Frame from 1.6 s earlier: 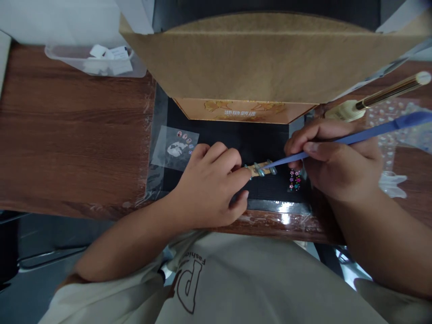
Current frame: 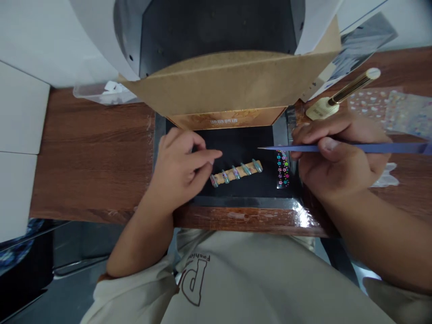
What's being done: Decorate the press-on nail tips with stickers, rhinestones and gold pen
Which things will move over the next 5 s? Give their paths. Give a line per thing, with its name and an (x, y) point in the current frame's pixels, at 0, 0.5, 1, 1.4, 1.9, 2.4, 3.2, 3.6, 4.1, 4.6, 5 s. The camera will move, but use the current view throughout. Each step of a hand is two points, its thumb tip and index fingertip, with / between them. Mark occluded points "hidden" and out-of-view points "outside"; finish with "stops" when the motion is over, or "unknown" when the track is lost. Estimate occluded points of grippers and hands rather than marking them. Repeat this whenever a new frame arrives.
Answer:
purple tweezers: (351, 148) (335, 174) (321, 197) (345, 194) (322, 202) (230, 206) (166, 191) (175, 201) (173, 198) (174, 203) (175, 201)
small clear sticker sheet with white and pink designs: (176, 154) (178, 152) (180, 156) (183, 161) (177, 157) (173, 158) stops
wooden strip holding five nail tips: (236, 173) (236, 173) (236, 173) (236, 173) (236, 173) (236, 173) (220, 181) stops
left hand: (208, 159)/(219, 156) (188, 161)/(159, 139) unknown

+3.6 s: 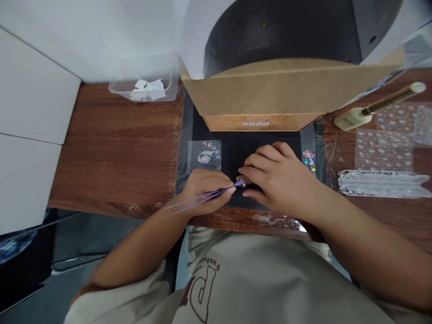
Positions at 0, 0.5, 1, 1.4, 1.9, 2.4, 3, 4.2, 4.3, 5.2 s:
purple tweezers: (206, 196) (204, 193) (205, 198) (206, 197) (206, 197) (193, 198) (185, 199) (214, 170) stops
wooden strip holding five nail tips: (244, 181) (244, 181) (243, 182) (243, 182) (244, 181) (244, 181) (287, 196) (257, 170) (258, 170) (253, 169)
left hand: (235, 192)/(235, 195) (235, 187)/(238, 190) (236, 191)/(236, 196) (238, 187)/(240, 190) (240, 187)/(241, 190) (230, 186)/(229, 188) (232, 205)/(224, 212) (248, 172)/(244, 174) stops
right hand: (244, 190)/(242, 176) (242, 187)/(243, 180) (242, 187)/(244, 180) (239, 188)/(241, 180) (239, 187)/(241, 179) (243, 191)/(240, 174) (310, 200)/(304, 177) (252, 180)/(250, 163) (251, 179)/(251, 165) (251, 175)/(251, 168)

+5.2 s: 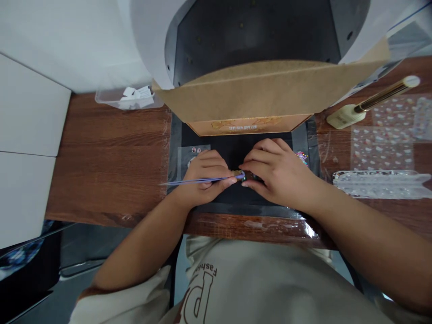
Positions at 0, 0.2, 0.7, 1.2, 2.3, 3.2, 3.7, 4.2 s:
purple tweezers: (203, 181) (202, 179) (207, 184) (208, 185) (190, 184) (175, 195) (326, 250) hidden
wooden strip holding five nail tips: (244, 175) (246, 176) (246, 177) (244, 176) (243, 174) (250, 178) (254, 176) (254, 176)
left hand: (239, 181)/(234, 183) (239, 177)/(236, 180) (246, 180)/(239, 183) (247, 181)/(240, 184) (234, 176)/(229, 178) (233, 206)/(213, 213) (313, 279)/(287, 287) (206, 167)/(173, 148)
right hand: (242, 181)/(242, 173) (241, 181)/(242, 174) (241, 182)/(242, 174) (240, 183)/(242, 175) (240, 186)/(241, 169) (285, 196)/(280, 199) (308, 244)/(298, 232) unknown

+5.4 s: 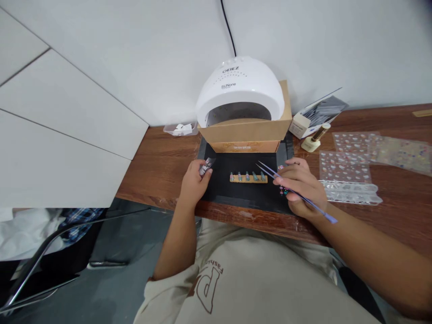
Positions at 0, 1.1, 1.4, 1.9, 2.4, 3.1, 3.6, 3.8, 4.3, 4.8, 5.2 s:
purple tweezers: (296, 193) (300, 188) (302, 187) (299, 188) (301, 193) (302, 191) (305, 185) (306, 181) (306, 179) (309, 181) (305, 176)
small clear sticker sheet with white and pink designs: (207, 167) (241, 146) (260, 160) (262, 175) (262, 172) (263, 171) (263, 172) stops
left hand: (209, 171)/(206, 166) (230, 142)/(225, 129) (253, 159)/(245, 162) (260, 179)/(258, 177) (258, 172)/(255, 174) (259, 175)/(261, 176) (260, 180)/(262, 178) stops

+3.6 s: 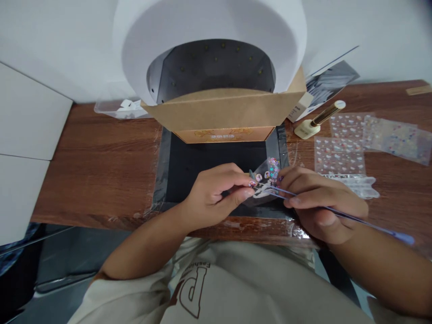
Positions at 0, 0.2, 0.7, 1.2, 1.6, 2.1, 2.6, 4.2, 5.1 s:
purple tweezers: (334, 212) (336, 206) (335, 201) (338, 204) (335, 198) (338, 203) (336, 198) (327, 198) (346, 204)
small clear sticker sheet with white and pink designs: (261, 187) (262, 187) (262, 188) (263, 188) (266, 191) (264, 189) (265, 190) (262, 188) (240, 168)
left hand: (254, 194)/(257, 192) (254, 194)/(256, 192) (254, 195)/(257, 194) (254, 196)/(258, 194) (254, 197)/(260, 196) (254, 198)/(259, 196) (255, 198)/(259, 196) (254, 194)/(256, 192) (233, 173)/(224, 156)
right hand: (320, 225)/(289, 209) (327, 221)/(293, 208) (332, 217)/(295, 207) (330, 218)/(294, 208) (336, 217)/(297, 207) (333, 218)/(296, 209) (338, 217)/(299, 207) (316, 200)/(288, 193) (337, 204)/(316, 204)

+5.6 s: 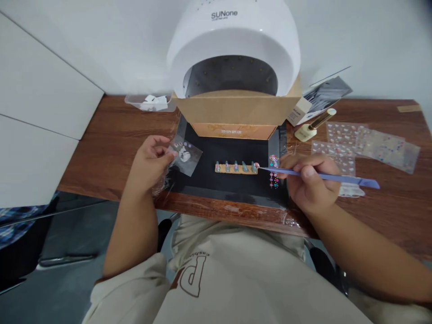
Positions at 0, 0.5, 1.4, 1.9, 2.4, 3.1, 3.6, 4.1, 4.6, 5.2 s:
purple tweezers: (317, 176) (301, 172) (301, 171) (301, 170) (297, 168) (292, 167) (292, 167) (291, 167) (291, 169) (291, 172)
wooden strip holding five nail tips: (236, 168) (236, 168) (236, 168) (236, 168) (238, 169) (246, 173) (248, 173) stops
left hand: (179, 153)/(170, 143) (185, 160)/(181, 147) (181, 156)/(176, 146) (211, 130)/(211, 129) (228, 167)/(221, 171) (246, 177)/(239, 163) stops
right hand: (304, 169)/(297, 175) (281, 166)/(278, 173) unknown

